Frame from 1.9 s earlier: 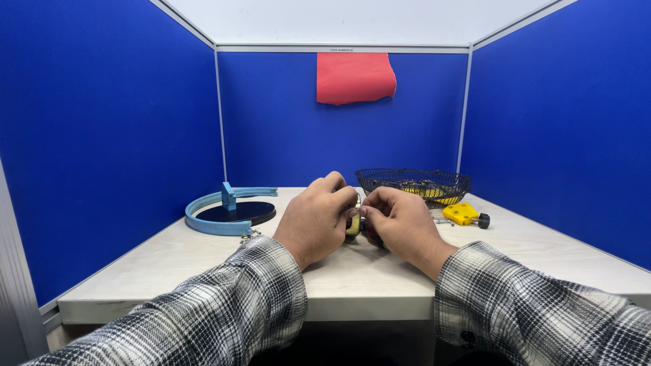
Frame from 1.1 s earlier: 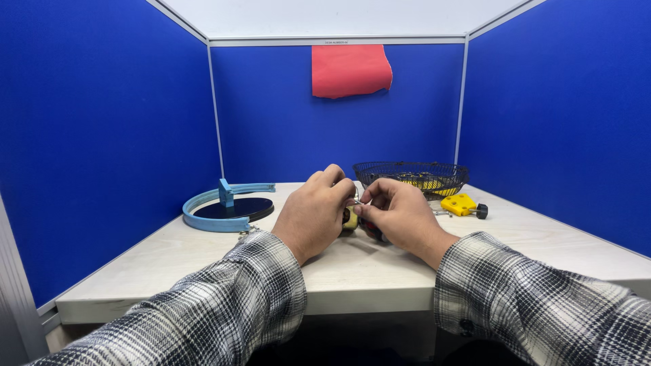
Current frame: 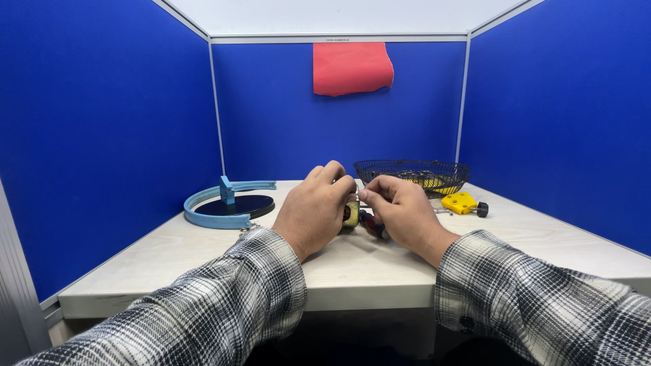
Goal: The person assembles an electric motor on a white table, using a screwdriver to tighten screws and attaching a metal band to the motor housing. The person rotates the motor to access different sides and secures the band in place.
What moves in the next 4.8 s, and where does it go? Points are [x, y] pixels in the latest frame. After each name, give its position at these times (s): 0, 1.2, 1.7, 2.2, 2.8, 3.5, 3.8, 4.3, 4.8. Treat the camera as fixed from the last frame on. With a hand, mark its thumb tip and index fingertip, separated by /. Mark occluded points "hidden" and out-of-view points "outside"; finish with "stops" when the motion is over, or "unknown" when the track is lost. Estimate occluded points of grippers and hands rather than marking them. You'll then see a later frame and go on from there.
long silver screw: [357, 194] [359, 195] [357, 194] [358, 193] [359, 191] [357, 191] [350, 192] [345, 192] [344, 193]
left hand: [346, 199]/[347, 193] [346, 198]/[346, 193] [344, 197]/[347, 189] [345, 195]/[346, 188] [345, 191]/[346, 187] [345, 191]/[345, 188] [333, 185]/[330, 187] [322, 192]/[323, 193] [323, 192]/[323, 189]

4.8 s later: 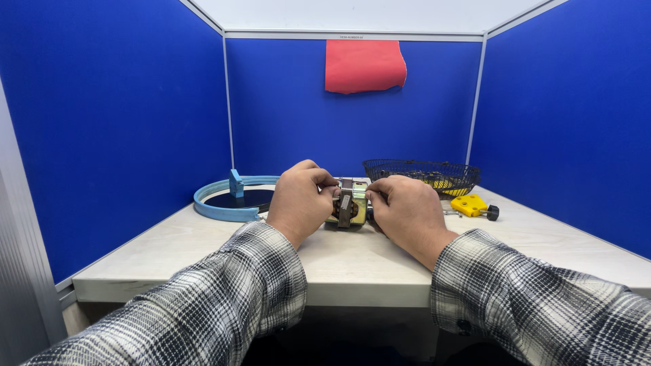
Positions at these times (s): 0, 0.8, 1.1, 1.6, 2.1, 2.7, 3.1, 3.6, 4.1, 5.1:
right hand: [369, 194]/[371, 194] [356, 197]/[363, 195] [351, 194]/[361, 193] [350, 196]/[362, 193] [351, 197]/[362, 194] [352, 197]/[363, 196] [352, 196]/[364, 195] [352, 196]/[364, 196] [352, 197]/[363, 197] [345, 203]/[356, 197]

